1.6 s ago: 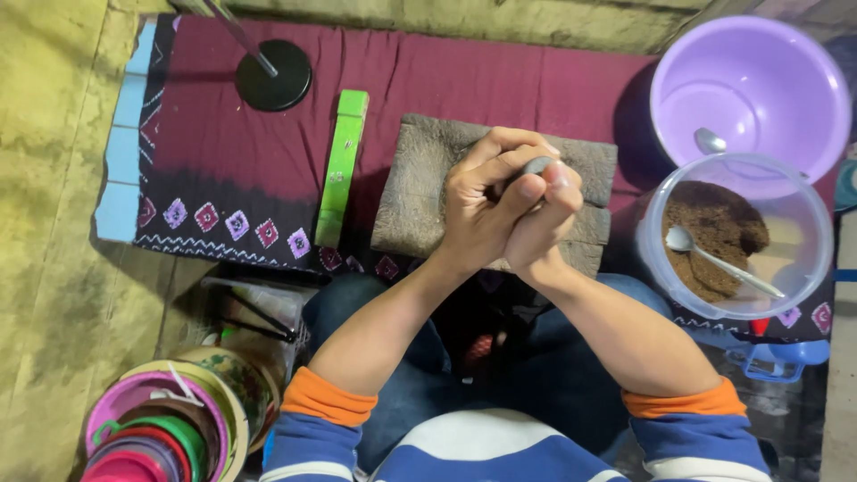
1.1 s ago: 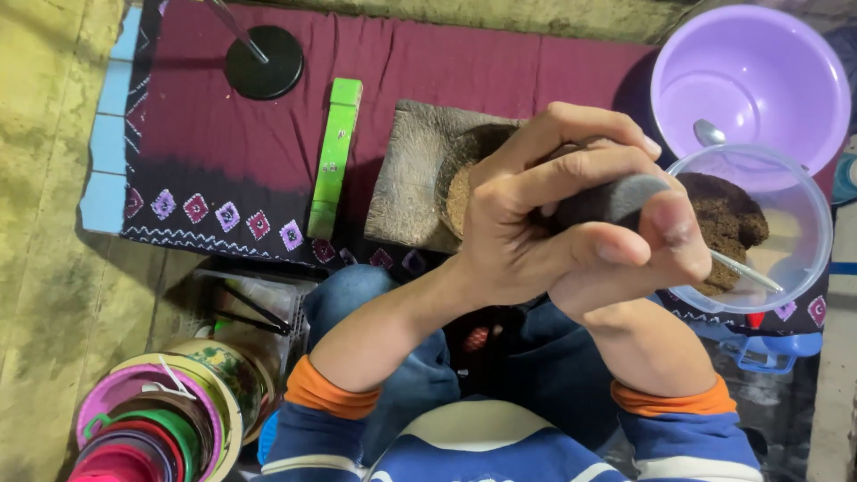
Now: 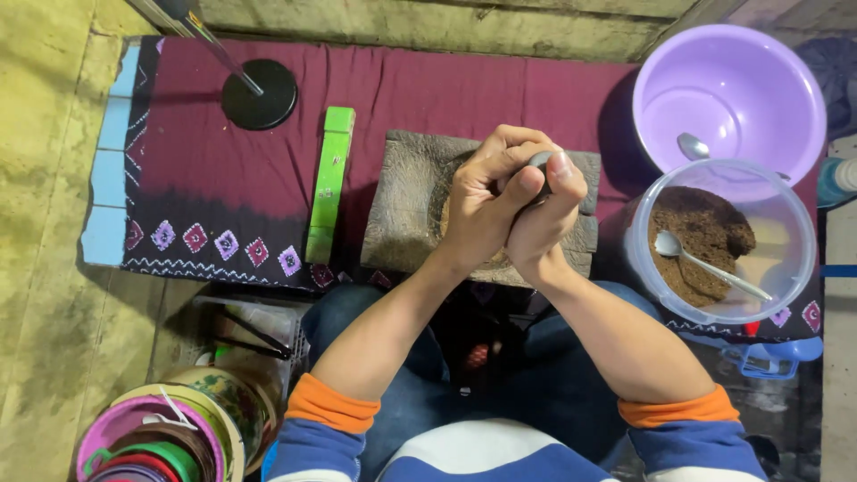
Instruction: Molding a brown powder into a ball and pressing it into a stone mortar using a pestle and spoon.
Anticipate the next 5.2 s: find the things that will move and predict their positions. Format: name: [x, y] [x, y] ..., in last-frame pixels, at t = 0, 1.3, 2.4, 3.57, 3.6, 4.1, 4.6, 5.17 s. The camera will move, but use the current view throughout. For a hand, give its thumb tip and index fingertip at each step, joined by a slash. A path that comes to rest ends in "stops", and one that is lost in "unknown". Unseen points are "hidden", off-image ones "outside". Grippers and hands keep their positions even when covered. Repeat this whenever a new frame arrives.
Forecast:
dark grey pestle: [530, 174] [535, 186] [540, 177] [546, 191] [549, 196] [539, 165] [540, 173] [569, 191]
left hand: [540, 177]/[562, 156] [544, 177]/[567, 165] [562, 185]/[578, 161] [557, 193]/[591, 168] [561, 199]/[595, 172] [550, 152]/[574, 144] [547, 162]/[573, 154] [589, 198]/[617, 172]
right hand: [565, 161]/[516, 171] [562, 181]/[549, 214] [562, 188]/[549, 203] [571, 161]/[521, 174] [574, 164]/[523, 176] [567, 161]/[547, 180] [567, 165]/[544, 185] [609, 173]/[568, 182]

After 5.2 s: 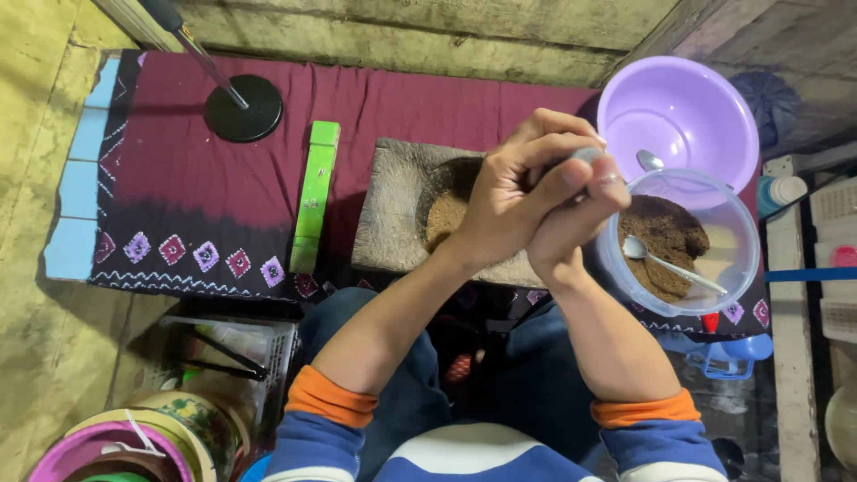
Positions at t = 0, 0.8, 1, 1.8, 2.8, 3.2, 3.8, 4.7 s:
dark grey pestle: [562, 174] [523, 131] [525, 143] [546, 157] [519, 141] [515, 135] [487, 128] [490, 155]
left hand: [584, 173]/[604, 153] [530, 99]/[549, 110] [532, 111]/[554, 119] [575, 149]/[587, 132] [531, 123]/[553, 117] [530, 121]/[546, 111] [491, 101]/[516, 105] [495, 141]/[519, 134]
right hand: [595, 160]/[559, 170] [544, 113]/[520, 141] [540, 122]/[510, 144] [590, 156]/[579, 173] [543, 117]/[515, 140] [539, 119]/[521, 143] [510, 105]/[493, 142] [515, 139]/[491, 167]

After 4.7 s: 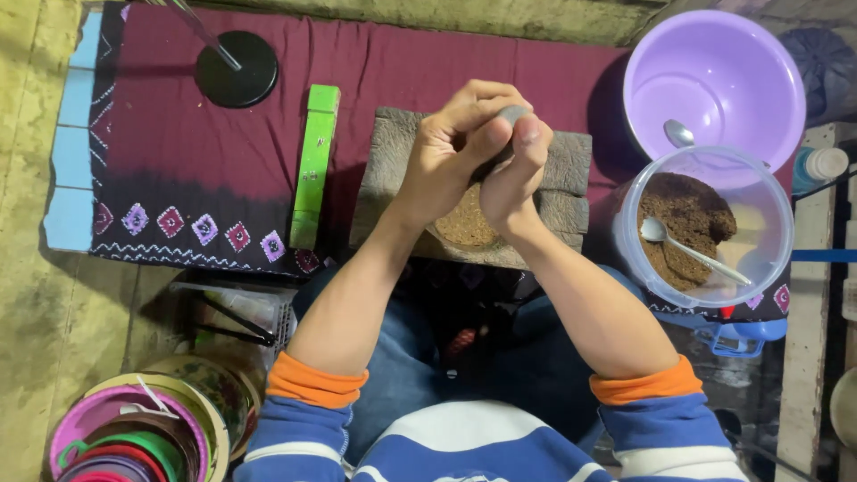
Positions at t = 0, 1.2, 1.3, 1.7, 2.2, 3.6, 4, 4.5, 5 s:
dark grey pestle: [498, 145] [541, 168] [538, 162] [511, 149] [498, 159] [510, 186] [502, 164] [526, 171] [487, 162]
left hand: [503, 134]/[532, 122] [557, 178]/[578, 157] [553, 168]/[572, 153] [518, 137]/[537, 134] [510, 153]/[525, 136] [507, 162]/[535, 160] [495, 158]/[524, 152] [461, 170]/[542, 123] [443, 133]/[508, 117]
right hand: [527, 126]/[499, 154] [564, 170]/[518, 182] [558, 162]/[519, 182] [535, 141]/[518, 173] [518, 144]/[490, 174] [501, 191]/[476, 193] [499, 180]/[474, 185] [476, 162]/[491, 165] [441, 154]/[465, 173]

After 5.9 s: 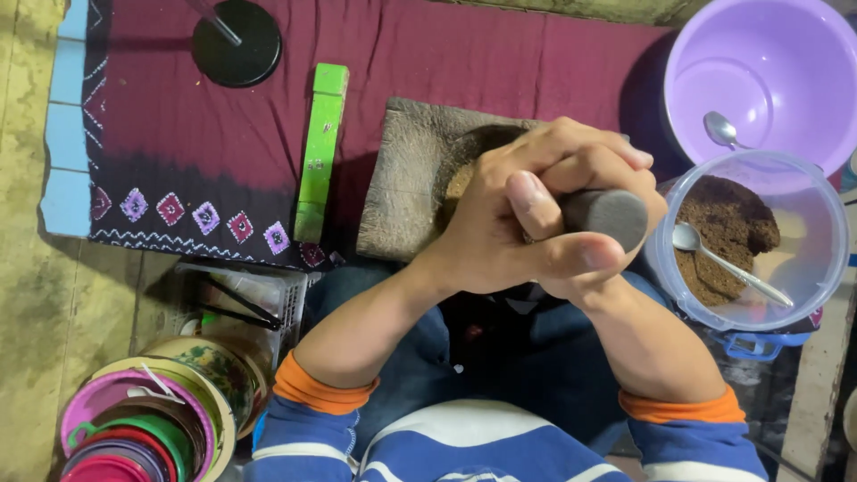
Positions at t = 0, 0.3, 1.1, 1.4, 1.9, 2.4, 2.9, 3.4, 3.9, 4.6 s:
dark grey pestle: [587, 214] [550, 189] [528, 189] [465, 167] [424, 185] [406, 186] [380, 186] [353, 190] stops
metal spoon: [727, 264] [727, 264] [727, 264] [727, 264] [735, 257] [752, 266] [716, 227] [539, 218] [551, 219] [553, 220]
left hand: [605, 238]/[625, 160] [581, 194]/[590, 165] [534, 180]/[565, 131] [498, 152]/[482, 158] [445, 129]/[423, 173] [370, 126]/[395, 175] [292, 122]/[337, 165] [254, 149]/[295, 173] [258, 143]/[301, 168] [258, 140]/[304, 167]
right hand: [526, 175]/[530, 192] [490, 164]/[510, 179] [521, 202]/[558, 136] [709, 181]/[723, 185] [749, 261]/[740, 260] [760, 294]/[746, 282] [706, 260]/[706, 230] [550, 242]/[532, 202] [565, 246]/[539, 209] [566, 240]/[538, 206]

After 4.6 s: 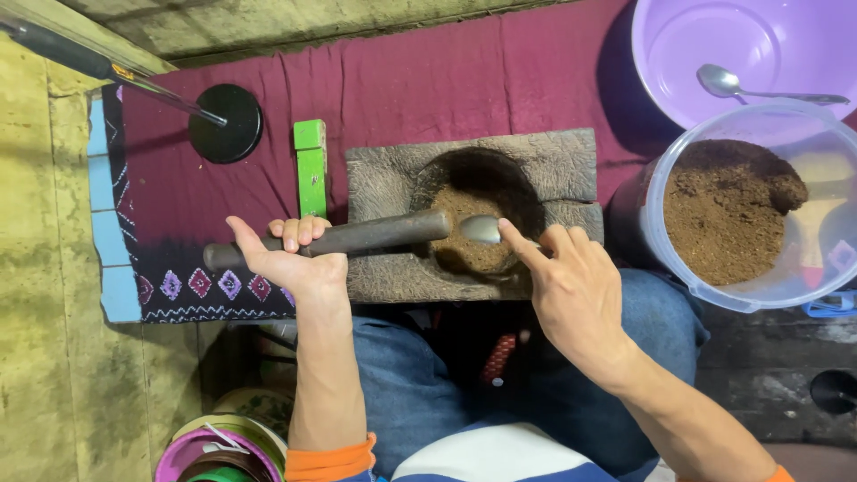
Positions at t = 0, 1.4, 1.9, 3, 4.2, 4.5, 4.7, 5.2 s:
metal spoon: [517, 237] [514, 231] [515, 230] [510, 229] [493, 246] [493, 246] [512, 225] [511, 228]
right hand: [537, 254]/[499, 226] [521, 248]/[510, 229] [518, 241]/[507, 226] [519, 241]/[509, 230] [495, 245]/[487, 247] [496, 248]/[487, 244] [512, 237]/[500, 231] [513, 235]/[502, 224]

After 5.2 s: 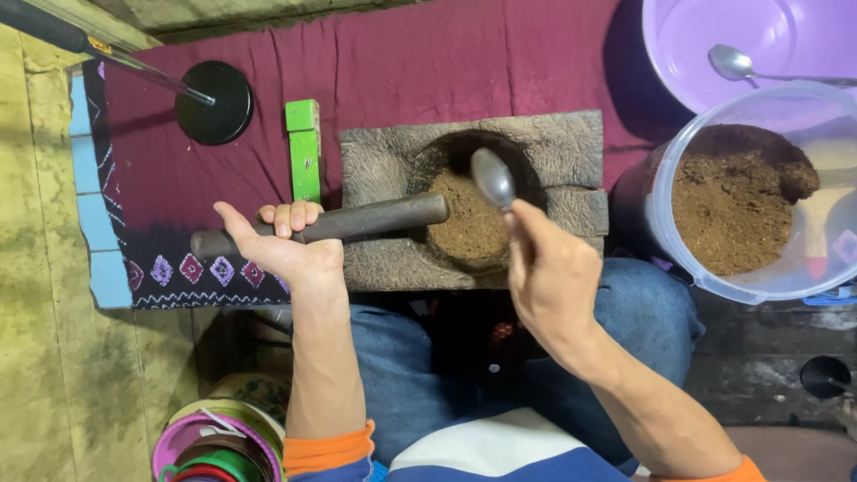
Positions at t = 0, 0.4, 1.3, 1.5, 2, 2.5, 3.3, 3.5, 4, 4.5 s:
dark grey pestle: [323, 226] [325, 224] [326, 226] [327, 222] [326, 216] [326, 216] [324, 213] [323, 213] [326, 202] [327, 198]
metal spoon: [513, 214] [496, 228] [509, 220] [520, 214] [494, 233] [499, 210] [506, 206] [495, 215] [478, 226] [501, 196]
left hand: [217, 210]/[265, 222] [216, 209]/[265, 221] [220, 208]/[265, 220] [222, 206]/[266, 217] [222, 204]/[267, 214] [229, 200]/[266, 213] [234, 193]/[266, 209] [237, 194]/[266, 206] [234, 185]/[271, 198] [245, 178]/[272, 199]
right hand: [514, 221]/[503, 210] [505, 230]/[492, 223] [511, 225]/[498, 215] [525, 226]/[511, 207] [501, 240]/[495, 240] [508, 223]/[492, 210] [509, 226]/[491, 203] [504, 229]/[488, 217] [491, 224]/[473, 220] [504, 213]/[489, 179]

